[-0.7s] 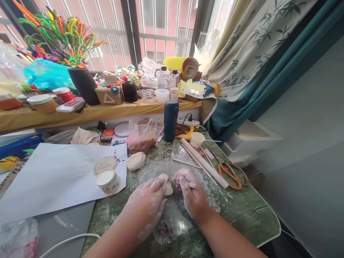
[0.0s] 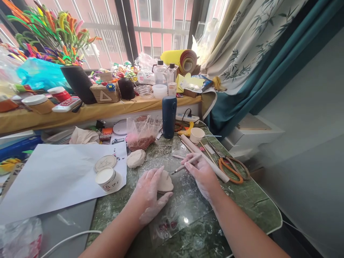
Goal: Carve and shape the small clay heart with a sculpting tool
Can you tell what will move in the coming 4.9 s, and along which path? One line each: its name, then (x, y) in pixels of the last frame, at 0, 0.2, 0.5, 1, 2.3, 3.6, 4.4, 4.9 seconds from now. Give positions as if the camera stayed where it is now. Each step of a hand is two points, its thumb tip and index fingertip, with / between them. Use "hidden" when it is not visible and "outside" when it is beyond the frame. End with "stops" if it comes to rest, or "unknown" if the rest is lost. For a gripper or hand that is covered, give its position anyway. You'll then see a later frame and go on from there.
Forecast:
pen-like sculpting tool: (186, 164) (179, 164) (175, 164) (176, 162) stops
left hand: (166, 189)/(165, 168) (161, 178)/(164, 169) (163, 179)/(166, 171) stops
right hand: (185, 163)/(186, 159) (178, 164)/(175, 157) (172, 166)/(169, 162) stops

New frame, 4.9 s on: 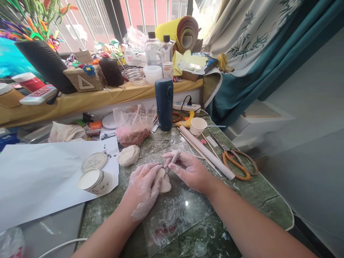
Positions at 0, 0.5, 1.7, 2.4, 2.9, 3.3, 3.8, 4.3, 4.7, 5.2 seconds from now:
small clay heart: (164, 183) (164, 183) (159, 174) (160, 173) (162, 174) (163, 171) (164, 174) stops
pen-like sculpting tool: (174, 161) (172, 166) (185, 151) (186, 151) (185, 153) (182, 159) (177, 159) (171, 153) (170, 150) (173, 155)
left hand: (160, 178)/(163, 169) (160, 177)/(163, 168) (158, 184)/(159, 162) (157, 187)/(157, 159) (160, 186)/(160, 160) (162, 185)/(167, 165) (161, 186)/(167, 169) (156, 186)/(171, 171) stops
right hand: (169, 168)/(163, 159) (168, 174)/(163, 171) (182, 146)/(181, 145) (182, 146)/(182, 146) (182, 149)/(182, 147) (178, 163)/(173, 154) (174, 165)/(170, 155) (170, 160)/(163, 153) (170, 156)/(163, 146) (170, 163)/(167, 157)

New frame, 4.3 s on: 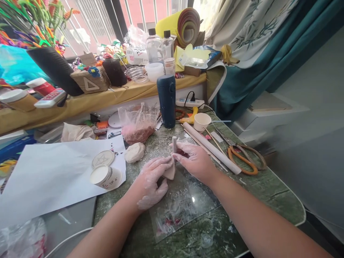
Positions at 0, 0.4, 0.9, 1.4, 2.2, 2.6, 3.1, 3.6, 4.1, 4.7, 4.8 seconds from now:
pen-like sculpting tool: (175, 149) (174, 145) (177, 150) (176, 153) (178, 149) (182, 148) (179, 149) (177, 153) (176, 153) (181, 146) (178, 150)
left hand: (161, 180)/(175, 166) (158, 179)/(176, 166) (159, 180)/(174, 164) (167, 174)/(175, 167) stops
right hand: (174, 156)/(167, 148) (174, 152)/(167, 142) (175, 158)/(171, 152) (174, 163)/(171, 156) (175, 155)/(174, 150) (179, 151)/(178, 144) (177, 156)/(174, 149) (174, 162)/(172, 157) (175, 161)/(171, 157) (177, 154)/(176, 147) (176, 158)/(173, 150)

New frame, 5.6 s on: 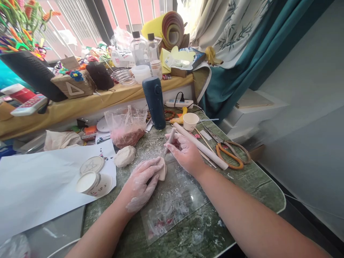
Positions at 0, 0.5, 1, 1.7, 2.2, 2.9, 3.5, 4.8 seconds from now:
pen-like sculpting tool: (170, 141) (165, 145) (179, 136) (182, 142) (181, 149) (173, 157) (173, 156) (163, 165)
left hand: (157, 175)/(165, 168) (157, 174)/(165, 166) (157, 183)/(161, 161) (157, 182)/(158, 161) (159, 182)/(162, 161) (157, 187)/(167, 167) (157, 186)/(167, 167) (152, 186)/(170, 170)
right hand: (167, 147)/(164, 138) (164, 152)/(159, 146) (176, 139)/(175, 131) (179, 137)/(182, 139) (174, 152)/(179, 145) (169, 164)/(172, 162) (170, 163)/(172, 161) (157, 175)/(162, 174)

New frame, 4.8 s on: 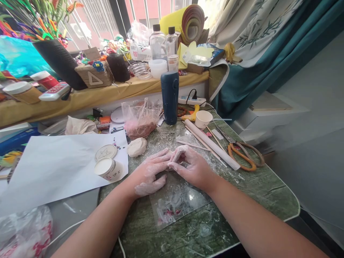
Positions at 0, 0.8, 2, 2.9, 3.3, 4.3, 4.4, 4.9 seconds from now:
small clay heart: (169, 165) (169, 165) (174, 162) (173, 162) (175, 161) (175, 161) (175, 160) (171, 155)
pen-like sculpting tool: (176, 157) (176, 158) (189, 150) (185, 151) (188, 150) (192, 144) (192, 144) (185, 147)
left hand: (162, 176)/(181, 163) (161, 176)/(180, 163) (162, 175)/(179, 160) (161, 174)/(180, 159) (162, 174)/(179, 159) (167, 169)/(178, 160) (165, 167)/(176, 159) (166, 166)/(173, 156)
right hand: (170, 166)/(175, 165) (171, 165)/(176, 166) (185, 154)/(189, 154) (181, 158)/(184, 157) (185, 155)/(188, 155) (189, 150)/(187, 142) (189, 149)/(186, 141) (182, 154)/(178, 144)

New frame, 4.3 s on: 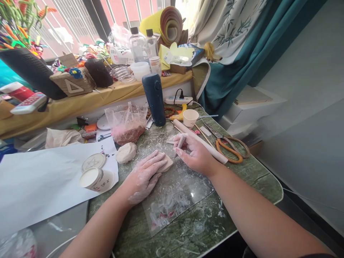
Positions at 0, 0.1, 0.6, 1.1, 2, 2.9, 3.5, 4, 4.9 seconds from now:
small clay heart: (166, 163) (165, 163) (161, 158) (162, 158) (163, 159) (163, 159) (163, 160) (162, 158) (159, 158)
pen-like sculpting tool: (180, 145) (180, 145) (173, 149) (174, 146) (167, 148) (166, 149) (167, 148) (171, 143) (180, 139)
left hand: (158, 172)/(168, 162) (156, 170)/(167, 162) (157, 170)/(163, 158) (158, 169)/(163, 159) (158, 167)/(164, 158) (158, 166)/(164, 158) (158, 166)/(165, 158) (158, 167)/(165, 158) (161, 168)/(156, 147)
right hand: (177, 151)/(174, 144) (177, 150)/(174, 142) (171, 156)/(166, 146) (171, 150)/(166, 141) (167, 154)/(160, 139) (166, 157)/(160, 145) (165, 158)/(160, 145) (166, 151)/(166, 143) (175, 136)/(182, 136)

